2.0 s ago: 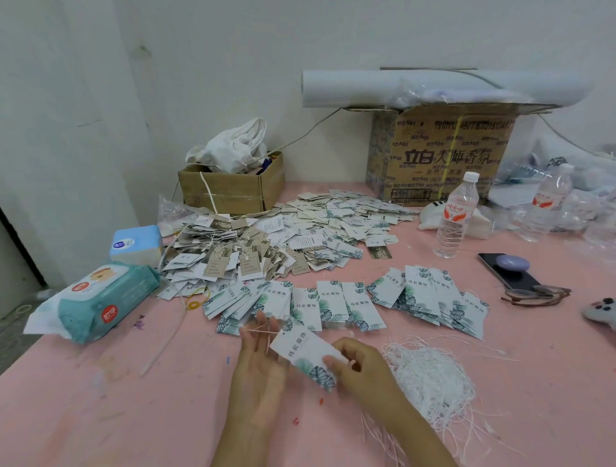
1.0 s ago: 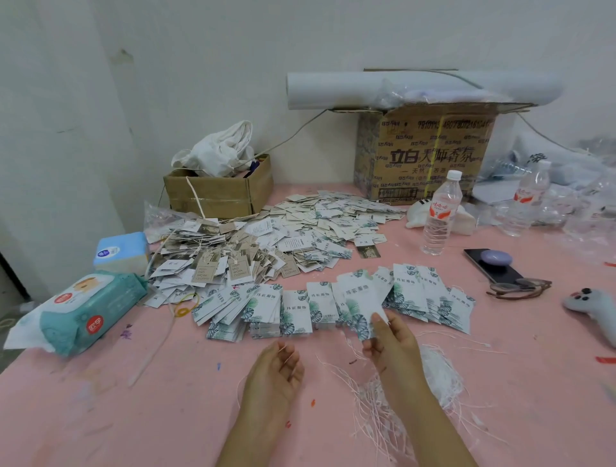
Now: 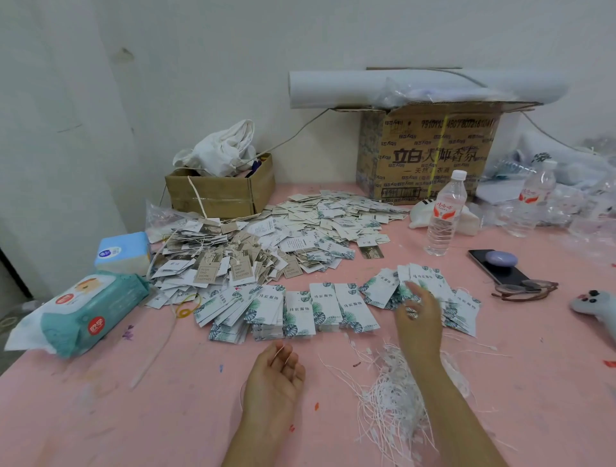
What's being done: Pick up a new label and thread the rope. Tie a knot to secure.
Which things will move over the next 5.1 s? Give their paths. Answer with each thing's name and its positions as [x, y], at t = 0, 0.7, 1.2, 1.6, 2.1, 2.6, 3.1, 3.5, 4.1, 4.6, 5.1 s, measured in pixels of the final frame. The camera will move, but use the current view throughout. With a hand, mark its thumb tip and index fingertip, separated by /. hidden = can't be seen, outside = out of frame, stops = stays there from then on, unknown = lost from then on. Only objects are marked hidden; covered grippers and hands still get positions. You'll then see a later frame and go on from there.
leaf-print label: [357, 307] [353, 306] [323, 312] [279, 336] [280, 337] [294, 340] [315, 377] [314, 383] hidden hidden hidden
leaf-print label: hidden hidden hidden [299, 309] [299, 309] [318, 313] [303, 337] [307, 356] [300, 360] [299, 359] [305, 365]
white tag string: hidden hidden hidden hidden hidden hidden hidden hidden hidden [347, 360] [331, 356]
left hand: [282, 345]/[286, 343] [285, 344]/[288, 344] [291, 335]/[304, 332] [284, 341]/[289, 329] [282, 344]/[288, 330] [295, 355]/[285, 322] [301, 341]/[319, 330] [307, 357]/[315, 336] [295, 356]/[295, 309] [310, 355]/[320, 334] [335, 359]/[333, 349]
right hand: [401, 305]/[405, 279] [370, 328]/[369, 319] [345, 330]/[340, 329] [313, 347]/[308, 328] [311, 356]/[308, 336] [342, 322]/[336, 315] [314, 362]/[312, 343] [315, 372]/[316, 359] [340, 361]/[351, 366] [339, 354]/[351, 358] [335, 352]/[336, 360]

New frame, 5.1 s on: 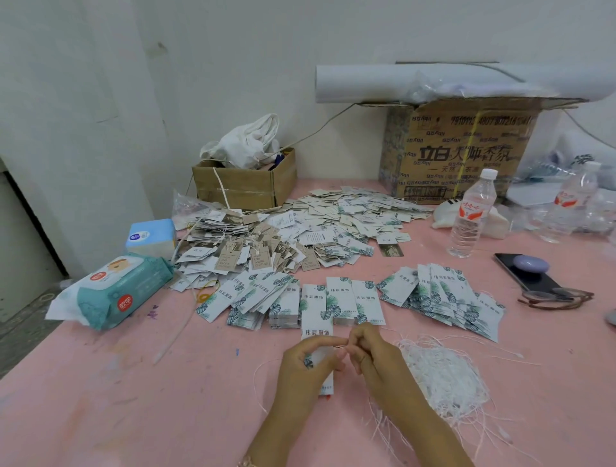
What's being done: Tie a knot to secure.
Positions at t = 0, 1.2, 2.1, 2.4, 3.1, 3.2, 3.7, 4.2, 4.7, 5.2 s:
leaf-print label: [319, 354] [284, 345] [299, 347] [302, 346] [313, 352] [318, 354] [334, 352] [331, 353] [338, 356] [343, 359]
white tag string: [345, 348] [335, 349] [340, 331] [343, 348] [340, 346] [345, 345] [354, 333] [347, 336] [352, 333] [357, 330]
left hand: [349, 351]/[347, 341] [291, 324]/[303, 325] [305, 327]/[318, 326] [317, 332]/[325, 330] [336, 346]/[339, 348] [341, 350]/[346, 351] [351, 347]/[352, 324] [347, 350]/[346, 323] [347, 350]/[345, 320] [341, 341]/[351, 319]
right hand: [349, 345]/[350, 353] [392, 330]/[402, 359] [373, 335]/[372, 348] [377, 334]/[384, 330] [339, 340]/[346, 349] [346, 336]/[349, 342] [350, 335]/[353, 332] [347, 342]/[345, 340] [353, 335]/[353, 335] [351, 332]/[348, 338]

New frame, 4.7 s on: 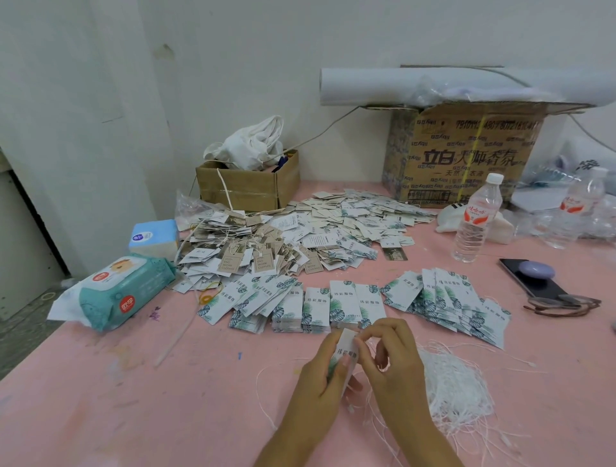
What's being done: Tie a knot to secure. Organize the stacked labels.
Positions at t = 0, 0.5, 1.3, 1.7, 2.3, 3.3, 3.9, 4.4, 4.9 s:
leaf-print label: hidden hidden hidden [335, 351] [351, 369] [349, 372] [344, 373] [345, 374] [330, 365]
leaf-print label: [343, 361] [348, 365] [335, 385] [322, 375] [342, 417] [343, 419] [342, 418] [344, 415] [343, 408]
white tag string: [357, 338] [362, 335] [348, 343] [344, 335] [344, 343] [345, 349] [343, 349] [341, 351] [311, 348]
left hand: [352, 355]/[350, 325] [345, 347]/[356, 324] [334, 347]/[336, 347] [285, 330]/[292, 334] [338, 344]/[338, 343] [340, 345]/[342, 346] [343, 348]/[340, 350] [347, 355]/[340, 357] [309, 329]/[314, 336]
right hand: [358, 340]/[358, 340] [356, 337]/[352, 343] [344, 349]/[349, 345] [376, 332]/[368, 325] [356, 339]/[355, 332] [344, 349]/[347, 351] [342, 347]/[346, 353] [339, 349]/[343, 357] [332, 359]/[326, 330]

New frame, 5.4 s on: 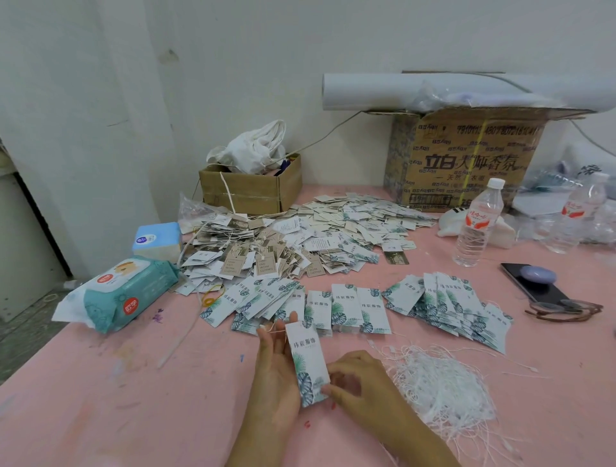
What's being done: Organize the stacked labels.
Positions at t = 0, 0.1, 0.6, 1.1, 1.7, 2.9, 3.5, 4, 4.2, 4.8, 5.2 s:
leaf-print label: [308, 363] [309, 363] [346, 343] [431, 297] [454, 297] [446, 298] stops
white tag string: [276, 328] [278, 328] [289, 330] hidden hidden hidden hidden hidden hidden hidden hidden
leaf-print label: [374, 311] [374, 311] [374, 311] [374, 311] [374, 311] [375, 312] [321, 315] [319, 317] [313, 314] [299, 320] [299, 325]
left hand: [264, 324]/[288, 321] [266, 325]/[289, 320] [264, 324]/[279, 321] [298, 335]/[309, 336] [305, 338]/[313, 338] [306, 339]/[314, 339] [318, 337]/[332, 348] [311, 339]/[311, 333] [306, 335]/[305, 331] [296, 339]/[287, 318] [298, 340]/[291, 324]
right hand: [317, 389]/[312, 376] [318, 387]/[316, 378] [368, 343]/[375, 352] [439, 315]/[448, 316] [453, 304]/[474, 299] [393, 332]/[390, 309] [322, 345]/[325, 350] [323, 359]/[317, 324] [328, 358]/[322, 331] [331, 340]/[328, 329] [355, 322]/[358, 318]

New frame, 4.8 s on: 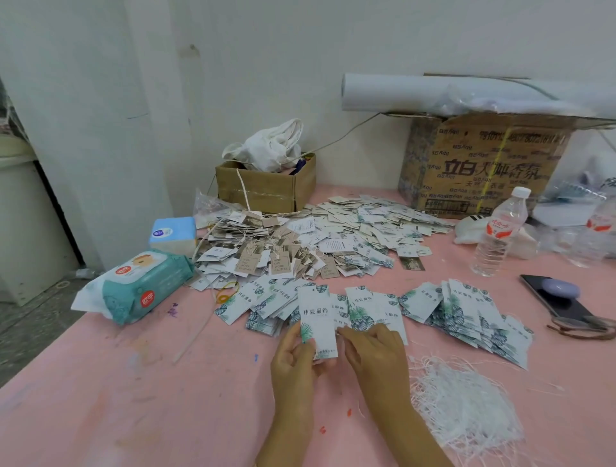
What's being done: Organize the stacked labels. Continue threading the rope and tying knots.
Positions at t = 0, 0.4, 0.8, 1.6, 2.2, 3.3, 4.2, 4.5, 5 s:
leaf-print label: [318, 323] [318, 328] [341, 356] [334, 376] hidden hidden hidden hidden hidden
leaf-print label: [362, 309] [375, 313] [333, 319] [319, 350] [338, 355] [325, 359] [328, 362] [334, 365] [354, 377]
white tag string: hidden hidden hidden hidden hidden [383, 360] [405, 349] [433, 353] [391, 346]
left hand: [312, 342]/[305, 320] [314, 342]/[307, 326] [333, 348]/[331, 324] [325, 344]/[330, 329] [335, 361]/[334, 310] [353, 354]/[352, 356] [356, 359]/[352, 366] [353, 352]/[358, 341] [363, 371]/[371, 349]
right hand: [346, 344]/[345, 333] [373, 327]/[377, 324] [346, 337]/[340, 334] [355, 364]/[348, 341] [378, 377]/[382, 373] [434, 369]/[429, 369] [457, 339]/[447, 330] [452, 339]/[445, 323] [395, 348]/[392, 345]

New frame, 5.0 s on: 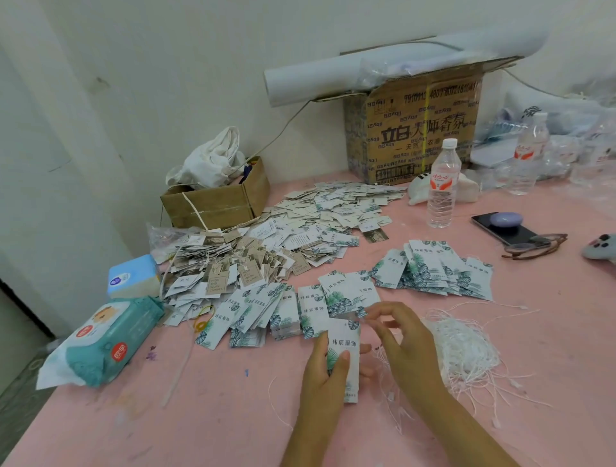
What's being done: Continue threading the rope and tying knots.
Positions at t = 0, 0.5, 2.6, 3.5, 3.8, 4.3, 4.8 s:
leaf-print label: hidden hidden [367, 379] [355, 367] [362, 369] [364, 375] [367, 371]
leaf-print label: [343, 359] [344, 347] [343, 381] [354, 394] [360, 394] [368, 401] [368, 394]
white tag string: [366, 320] [355, 321] [344, 325] [349, 336] [350, 332] [343, 336] [348, 335]
left hand: [348, 352]/[350, 328] [348, 346]/[348, 316] [343, 328]/[350, 329] [330, 337]/[333, 339] [343, 340]/[339, 331] [340, 339]/[343, 335] [339, 345]/[344, 341]
right hand: [371, 320]/[366, 318] [360, 333]/[353, 325] [360, 325]/[355, 320] [378, 313]/[373, 309] [360, 325]/[355, 310] [349, 338]/[344, 324] [353, 332]/[356, 331]

